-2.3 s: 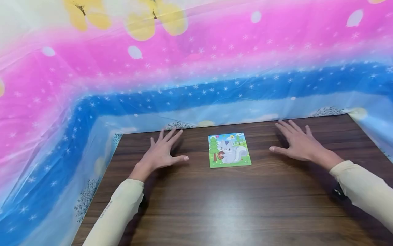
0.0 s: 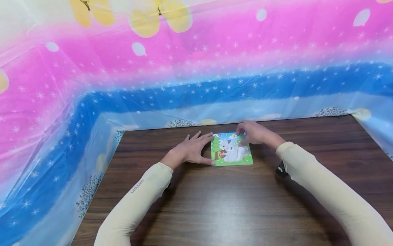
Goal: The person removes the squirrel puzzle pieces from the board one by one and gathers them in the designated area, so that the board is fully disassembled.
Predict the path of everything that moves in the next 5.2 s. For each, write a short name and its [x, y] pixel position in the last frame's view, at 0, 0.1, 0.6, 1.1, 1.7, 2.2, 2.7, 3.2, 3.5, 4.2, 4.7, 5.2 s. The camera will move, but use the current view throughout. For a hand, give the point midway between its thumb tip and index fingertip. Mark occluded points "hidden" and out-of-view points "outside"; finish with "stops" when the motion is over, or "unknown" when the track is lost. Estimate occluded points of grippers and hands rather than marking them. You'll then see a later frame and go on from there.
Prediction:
green corner puzzle piece with flower: [242, 138] [242, 138] [242, 138] [242, 138] [242, 138] [247, 133] [280, 134] [289, 136] stops
right hand: [233, 139] [232, 139] [232, 138] [232, 138] [234, 137] [241, 133] [271, 132] [280, 135] [276, 132] [231, 138] [224, 141] [224, 141]

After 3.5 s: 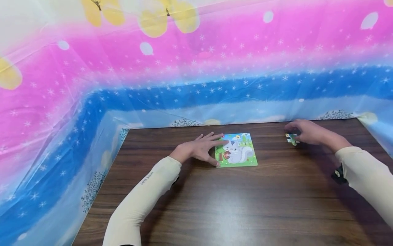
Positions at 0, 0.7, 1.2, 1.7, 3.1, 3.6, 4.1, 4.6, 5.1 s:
blue sky puzzle piece: [235, 139] [235, 139] [234, 140] [234, 139] [232, 138] [257, 134] [275, 138] stops
right hand: [280, 133] [234, 138] [227, 141] [227, 141] [229, 138] [251, 134] [269, 137] [270, 137] [265, 134]

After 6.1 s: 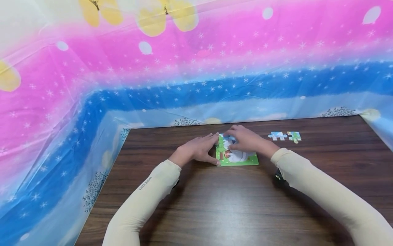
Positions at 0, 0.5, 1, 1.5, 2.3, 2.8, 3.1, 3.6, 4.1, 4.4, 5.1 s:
green treetop corner puzzle piece: [224, 141] [224, 140] [224, 139] [224, 139] [252, 134] [262, 137] [261, 137] [262, 136] stops
right hand: [221, 141] [218, 141] [218, 139] [220, 138] [247, 133] [256, 135] [256, 135] [247, 142] [241, 146] stops

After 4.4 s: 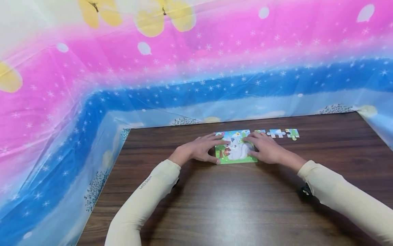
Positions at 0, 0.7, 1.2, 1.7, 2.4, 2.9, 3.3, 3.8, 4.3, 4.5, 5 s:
white and green squirrel tail puzzle piece: [247, 146] [247, 146] [247, 146] [247, 146] [247, 146] [247, 145] [246, 145] [246, 144] [247, 145] [247, 144] [278, 141]
right hand: [239, 145] [238, 145] [238, 144] [239, 144] [238, 144] [238, 144] [238, 144] [238, 141] [239, 139] [241, 138] [272, 136]

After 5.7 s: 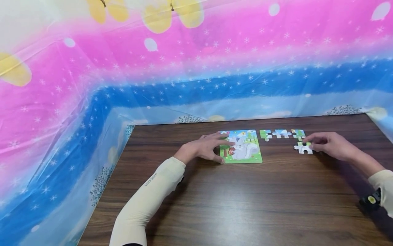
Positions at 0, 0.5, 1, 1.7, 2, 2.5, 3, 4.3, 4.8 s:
white squirrel body puzzle piece: [240, 146] [240, 146] [240, 146] [240, 146] [240, 146] [240, 146] [240, 145] [284, 149] [288, 148]
right hand: [297, 142] [296, 143] [281, 140] [235, 143] [232, 145] [233, 145] [234, 143] [275, 148] [278, 145]

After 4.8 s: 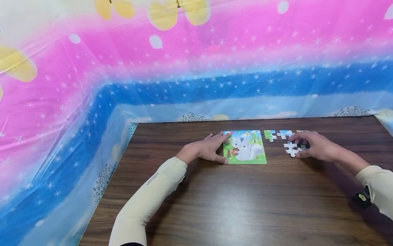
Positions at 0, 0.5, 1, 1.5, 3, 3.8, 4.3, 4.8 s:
green and white edge puzzle piece: [233, 148] [233, 148] [233, 148] [233, 148] [233, 144] [233, 144] [233, 144] [243, 145]
right hand: [283, 146] [275, 142] [243, 143] [226, 146] [230, 144] [230, 143] [230, 143] [240, 142]

